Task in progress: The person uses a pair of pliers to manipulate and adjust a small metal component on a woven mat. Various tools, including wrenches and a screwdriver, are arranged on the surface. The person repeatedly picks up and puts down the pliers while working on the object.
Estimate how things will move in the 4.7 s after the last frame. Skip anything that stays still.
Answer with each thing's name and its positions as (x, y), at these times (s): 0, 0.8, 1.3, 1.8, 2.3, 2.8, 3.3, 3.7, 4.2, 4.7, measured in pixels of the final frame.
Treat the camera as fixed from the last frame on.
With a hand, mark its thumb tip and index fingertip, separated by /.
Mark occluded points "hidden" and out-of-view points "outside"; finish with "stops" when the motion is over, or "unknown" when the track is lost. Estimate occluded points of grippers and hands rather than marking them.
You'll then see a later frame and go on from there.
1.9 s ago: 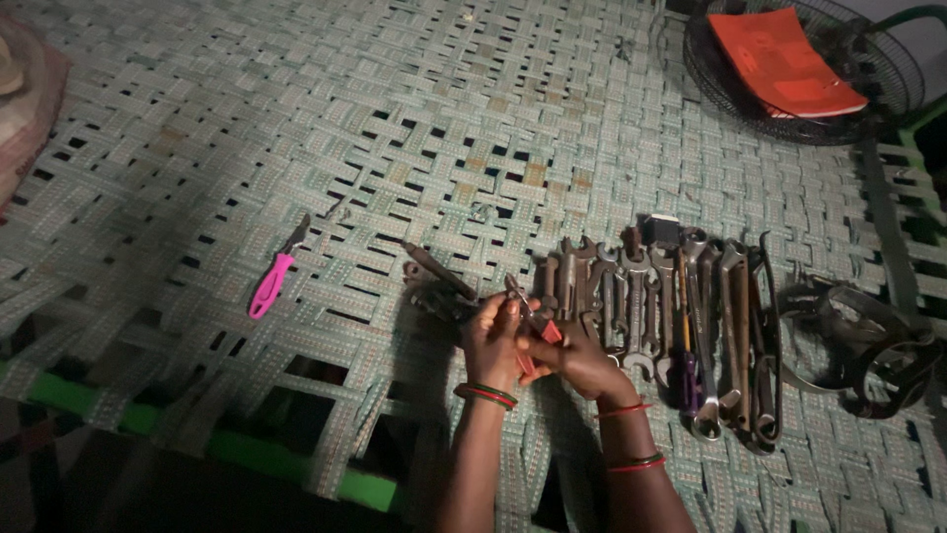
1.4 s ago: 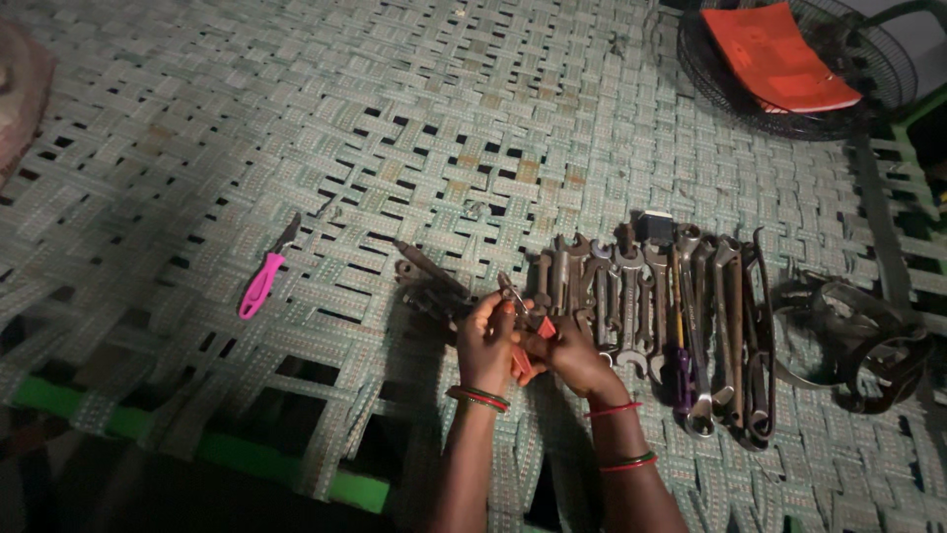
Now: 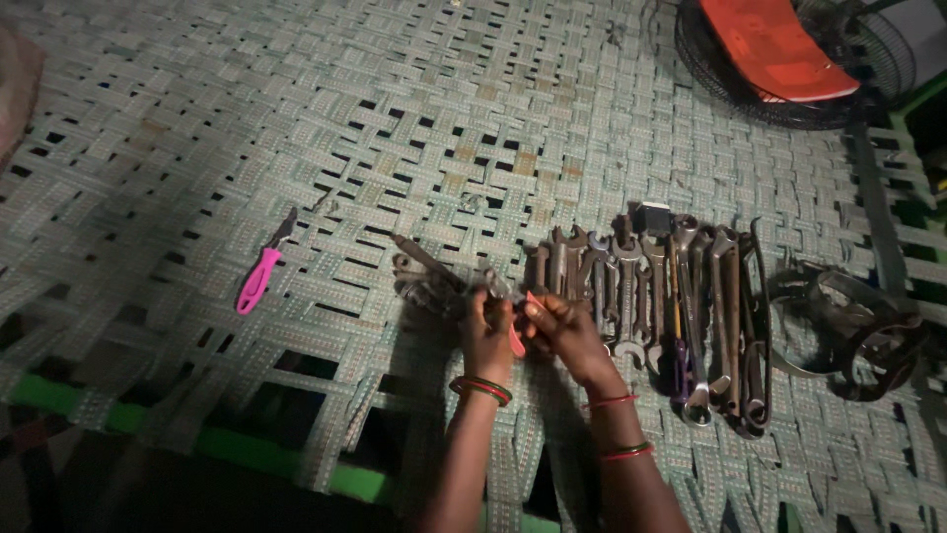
red-handled pliers: (511, 303) (533, 290) (539, 298) (524, 297) (503, 299) (523, 300) (517, 286) (517, 287) (518, 282) (562, 275)
left hand: (504, 299)/(501, 295) (520, 297)/(532, 313) (508, 303)/(487, 275) (510, 294)/(523, 293) (496, 292)/(502, 286) (520, 305)/(516, 301) (519, 301)/(526, 301) (507, 296)/(519, 301) (512, 298)/(520, 297) (563, 344)/(535, 292)
right hand: (529, 305)/(523, 318) (550, 288)/(539, 315) (525, 319)/(508, 306) (510, 325)/(510, 336) (504, 328)/(495, 309) (560, 303)/(549, 312) (548, 302)/(540, 319) (534, 297)/(520, 321) (545, 309)/(534, 320) (582, 305)/(577, 298)

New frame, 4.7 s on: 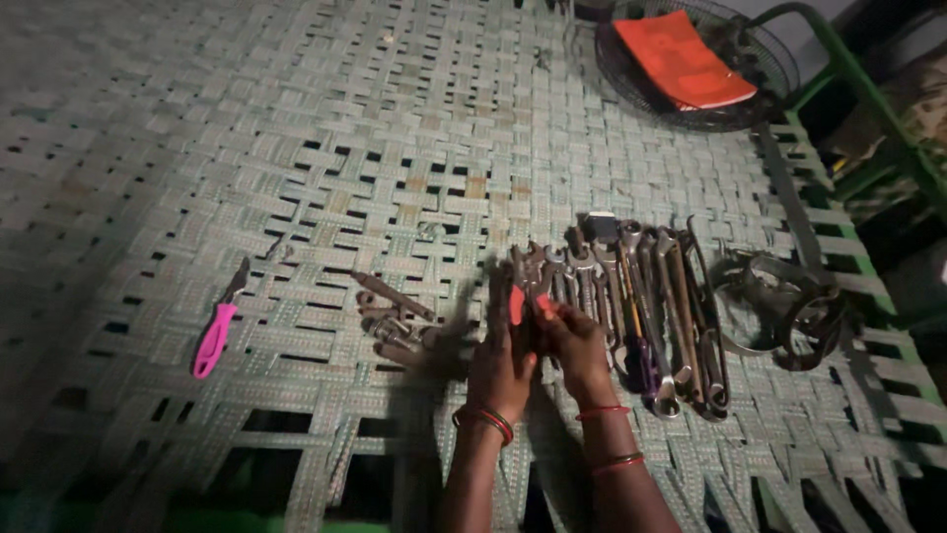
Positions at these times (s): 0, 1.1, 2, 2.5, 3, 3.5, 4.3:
red-handled pliers: (527, 290) (554, 224) stops
short smooth metal rod: (401, 357) (401, 357) hidden hidden (435, 336) (459, 355) (466, 351)
left hand: (536, 356)/(502, 309) (546, 371)/(511, 327) (409, 338)/(406, 329) (404, 339)/(397, 327) (437, 320)/(407, 301) (408, 318)/(437, 312) (419, 311)/(441, 310)
right hand: (548, 316)/(543, 310) (571, 234)/(572, 233) (451, 347)/(454, 340) (437, 378)/(436, 359) (456, 341)/(445, 349) (467, 344)/(460, 354) (468, 335)/(465, 366)

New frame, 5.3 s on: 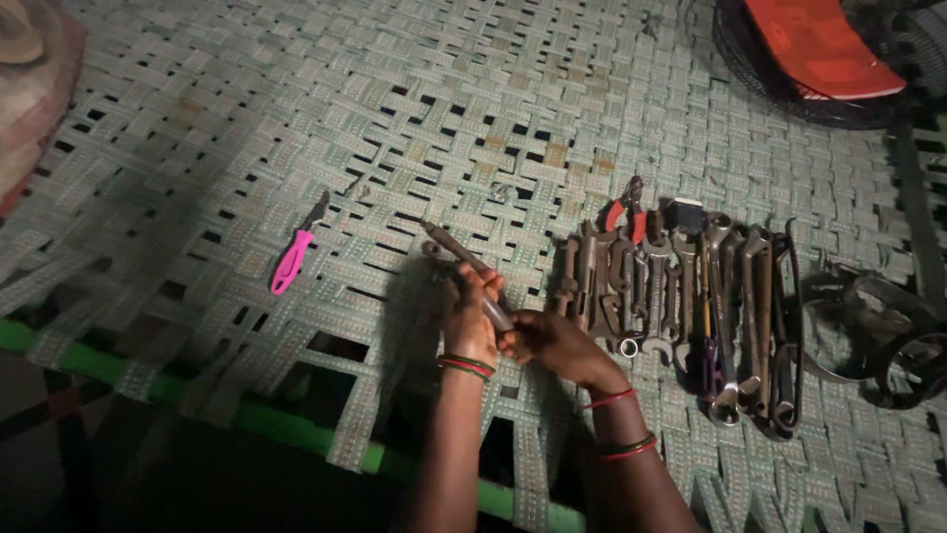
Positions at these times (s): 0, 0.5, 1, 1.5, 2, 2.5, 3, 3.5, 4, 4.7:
short smooth metal rod: (494, 312) (506, 282) (520, 294) (551, 280) (544, 276) (596, 268) (618, 270) (550, 282) (535, 298) (543, 304)
left hand: (465, 272)/(475, 265) (512, 290)/(509, 281) (513, 294)/(517, 289) (546, 322)/(529, 297) (540, 322)/(537, 298) (540, 322)/(529, 294) (542, 329)/(539, 312) (541, 320)/(535, 304) (537, 326)/(532, 311) (549, 343)/(527, 322)
right hand: (515, 346)/(503, 331) (514, 315)/(507, 312) (549, 298)/(541, 298) (554, 280)/(550, 287) (532, 292)/(537, 299) (594, 279)/(582, 278) (621, 273)/(606, 284) (543, 296)/(542, 301) (601, 279)/(592, 283) (615, 282)/(615, 289)

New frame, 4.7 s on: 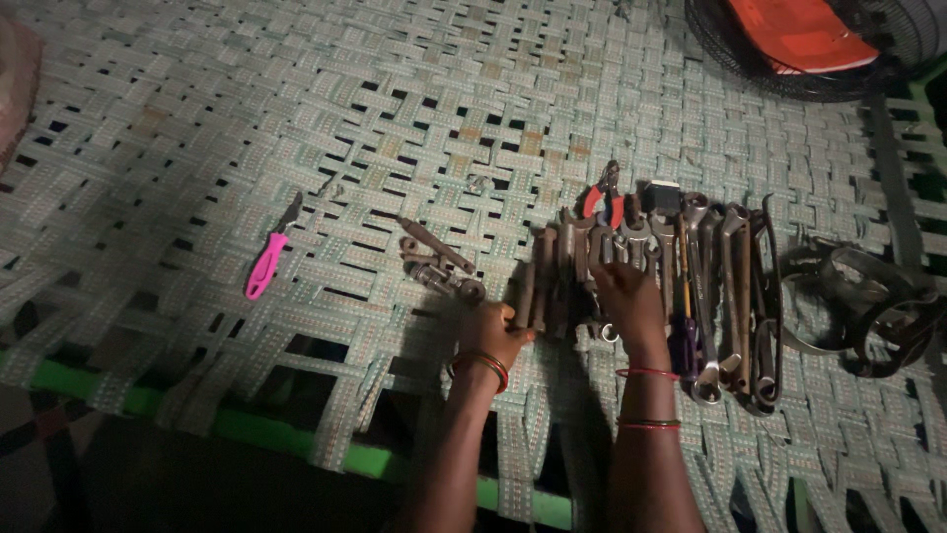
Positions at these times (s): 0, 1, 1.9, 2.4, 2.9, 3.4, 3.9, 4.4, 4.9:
long rusty chisel: (436, 244) (436, 244) (436, 244) (433, 246) (451, 248) (455, 260) (478, 254) (519, 223) (525, 229)
left hand: (533, 333)/(511, 313) (440, 300)/(437, 291) (425, 296)/(416, 281) (428, 294)/(425, 290) (428, 286)/(414, 273) (468, 292)/(461, 285) (491, 280)/(490, 278) (528, 241)/(526, 238) (531, 243)/(527, 235)
right hand: (595, 269)/(597, 277) (543, 275)/(547, 272) (418, 302)/(418, 288) (438, 281)/(442, 268) (463, 268)/(459, 270) (473, 322)/(468, 303) (524, 301)/(523, 289) (604, 280)/(603, 281) (568, 293)/(576, 298)

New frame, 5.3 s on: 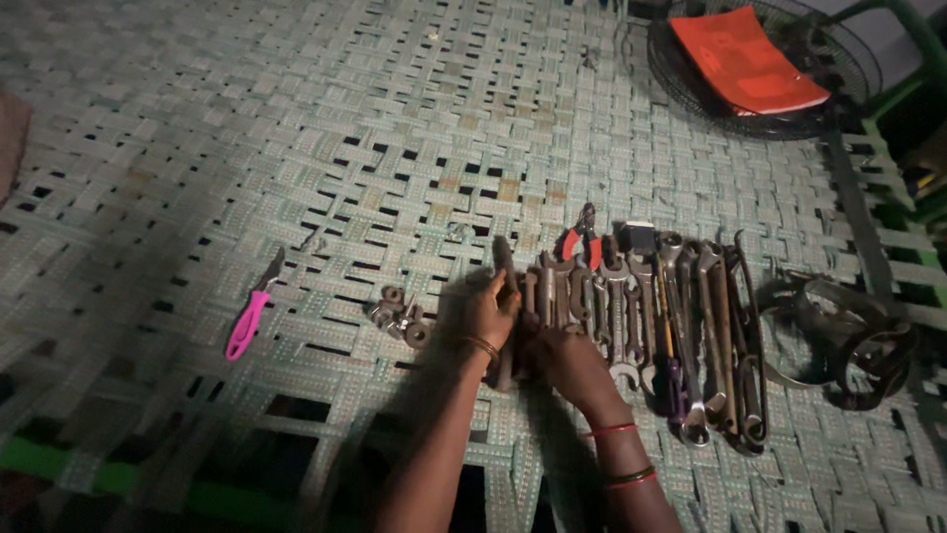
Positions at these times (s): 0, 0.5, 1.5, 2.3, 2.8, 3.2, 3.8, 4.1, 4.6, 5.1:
left hand: (517, 294)/(504, 270) (515, 295)/(509, 274) (513, 307)/(513, 283) (514, 308)/(511, 284) (513, 310)/(511, 283) (511, 309)/(521, 279) (513, 313)/(527, 283) (517, 309)/(526, 286) (524, 307)/(532, 296) (525, 309)/(529, 290)
right hand: (535, 348)/(536, 344) (523, 351)/(524, 342) (544, 338)/(540, 313) (541, 339)/(535, 313) (543, 341)/(536, 314) (540, 338)/(532, 316) (536, 333)/(534, 318) (547, 329)/(549, 313) (534, 333)/(532, 292) (537, 324)/(535, 297)

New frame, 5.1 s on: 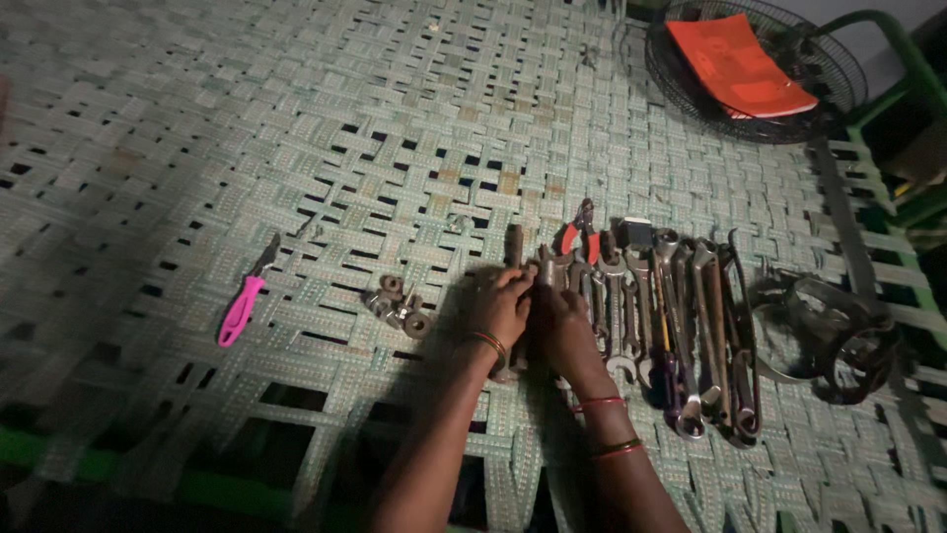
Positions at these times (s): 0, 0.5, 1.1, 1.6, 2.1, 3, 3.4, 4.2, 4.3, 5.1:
long rusty chisel: (512, 258) (512, 257) (511, 259) (511, 263) (510, 263) (512, 265) (511, 268) (510, 269) (509, 268) (498, 272)
left hand: (526, 301)/(530, 282) (528, 301)/(530, 284) (526, 303)/(530, 279) (503, 286)/(510, 269) (515, 292)/(505, 270) (513, 293)/(505, 283) (496, 285)/(488, 290) (507, 299)/(498, 313) (506, 301)/(495, 314) (403, 291)/(392, 288)
right hand: (538, 316)/(536, 289) (537, 316)/(532, 282) (538, 315)/(538, 279) (570, 309)/(560, 300) (544, 315)/(542, 300) (545, 309)/(547, 297) (547, 314)/(550, 296) (544, 312)/(549, 295) (544, 311)/(548, 294) (499, 316)/(496, 303)

